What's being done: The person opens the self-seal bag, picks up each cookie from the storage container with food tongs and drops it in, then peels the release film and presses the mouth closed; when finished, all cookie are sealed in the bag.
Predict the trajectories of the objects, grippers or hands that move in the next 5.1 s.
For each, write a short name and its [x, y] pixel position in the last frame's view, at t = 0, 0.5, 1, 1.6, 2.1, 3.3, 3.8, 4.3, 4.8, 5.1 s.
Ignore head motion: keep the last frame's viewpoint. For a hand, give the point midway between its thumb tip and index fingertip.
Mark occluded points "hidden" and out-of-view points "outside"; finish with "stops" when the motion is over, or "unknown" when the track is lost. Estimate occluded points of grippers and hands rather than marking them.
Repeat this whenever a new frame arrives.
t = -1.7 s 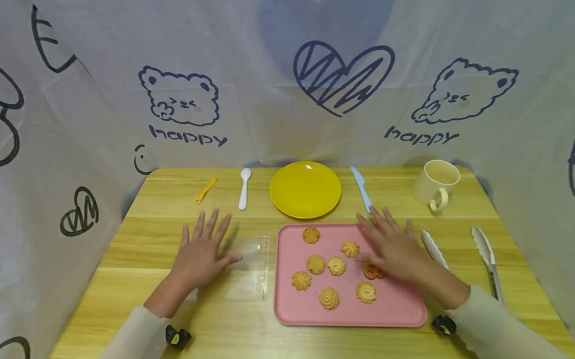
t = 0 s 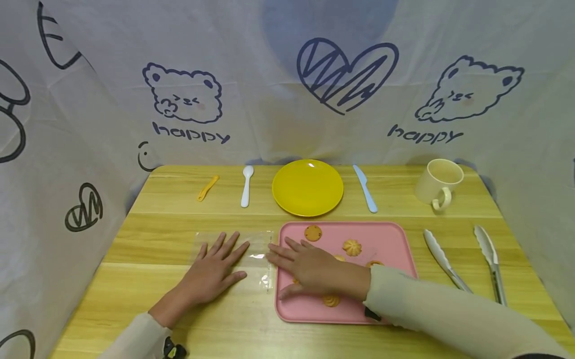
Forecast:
left hand: [248, 253] [248, 250] [240, 251] [237, 250] [229, 244] stops

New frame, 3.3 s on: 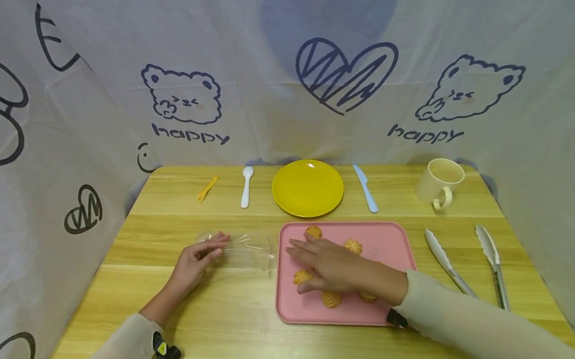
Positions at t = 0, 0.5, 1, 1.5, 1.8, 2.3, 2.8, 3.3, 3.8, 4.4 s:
metal food tongs: [478, 280] [478, 280] [478, 280] [478, 280] [478, 280] [479, 283] [478, 282] [477, 281] [479, 281] [464, 266]
right hand: [289, 264] [322, 260] [367, 255] [428, 255] [456, 261] [472, 265] [469, 265] [467, 261] [471, 261] [446, 250]

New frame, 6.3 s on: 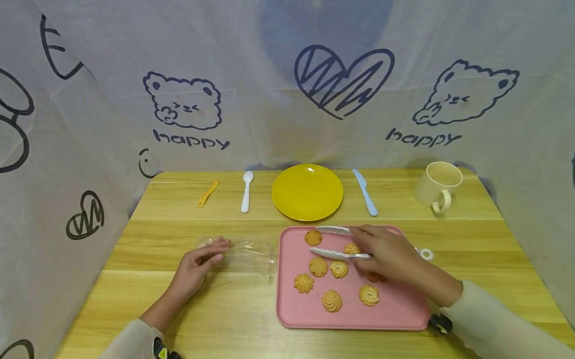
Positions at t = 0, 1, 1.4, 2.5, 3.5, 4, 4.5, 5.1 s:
metal food tongs: [367, 246] [362, 245] [357, 246] [308, 250] [279, 255] [280, 255] [291, 253] [313, 250]
flat round brown cookie: [313, 237] [313, 240] [307, 242] [261, 255] [235, 262] stops
right hand: [345, 238] [340, 238] [336, 240] [293, 248] [268, 251] [269, 252] [278, 249] [298, 247]

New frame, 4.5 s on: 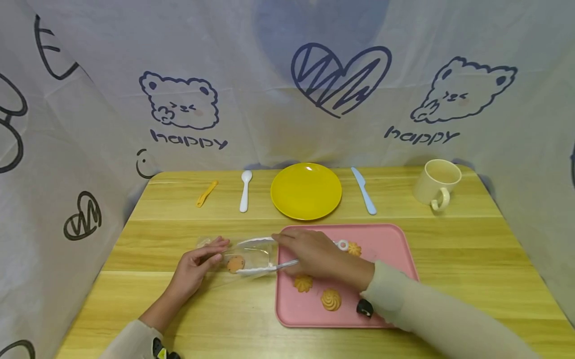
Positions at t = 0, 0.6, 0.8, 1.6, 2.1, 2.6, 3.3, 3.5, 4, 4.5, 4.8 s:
metal food tongs: [289, 252] [312, 249] [324, 249] [368, 253] [401, 255] [409, 256] [409, 253] [409, 253] [407, 250] [395, 246] [382, 245]
flower-shaped ridged cookie: [353, 249] [353, 249] [353, 249] [353, 249] [353, 249] [353, 249] [352, 249] [352, 249] [349, 246] [337, 244] [326, 243]
right hand: [276, 248] [296, 246] [306, 243] [351, 246] [378, 250] [387, 250] [383, 249] [382, 249] [382, 245] [370, 242] [360, 240]

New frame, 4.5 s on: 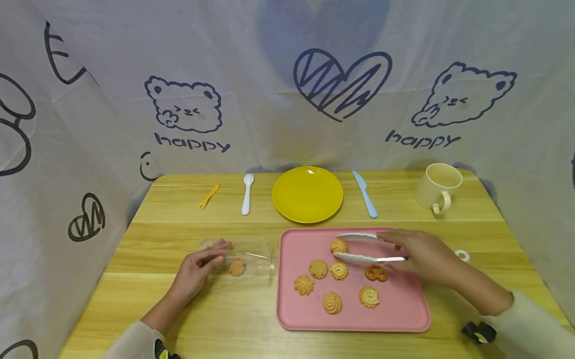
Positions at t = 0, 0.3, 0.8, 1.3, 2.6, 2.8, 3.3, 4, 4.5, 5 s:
metal food tongs: [396, 249] [384, 247] [352, 246] [324, 247] [282, 255] [282, 255] [283, 255] [301, 253] [323, 256] [350, 260]
flower-shaped ridged cookie: [339, 246] [328, 245] [300, 249] [275, 252] [238, 265] stops
right hand: [372, 245] [361, 243] [334, 242] [309, 244] [271, 253] [270, 253] [271, 252] [288, 250] [308, 252] [333, 256]

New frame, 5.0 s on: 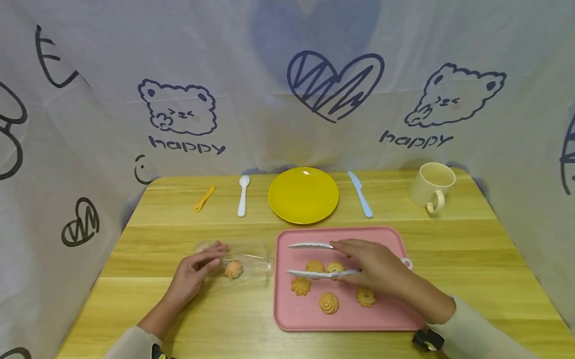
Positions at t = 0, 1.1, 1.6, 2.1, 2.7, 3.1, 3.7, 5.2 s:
metal food tongs: [346, 260] [387, 273] [386, 273] [388, 272] [376, 259] [353, 254] [311, 250] [292, 254]
pale swirl ring cookie: [335, 269] [335, 269] [335, 269] [336, 269] [324, 260] [304, 256] [267, 258] [253, 264]
right hand: [329, 256] [365, 267] [365, 268] [366, 266] [354, 256] [335, 251] [297, 248] [283, 251]

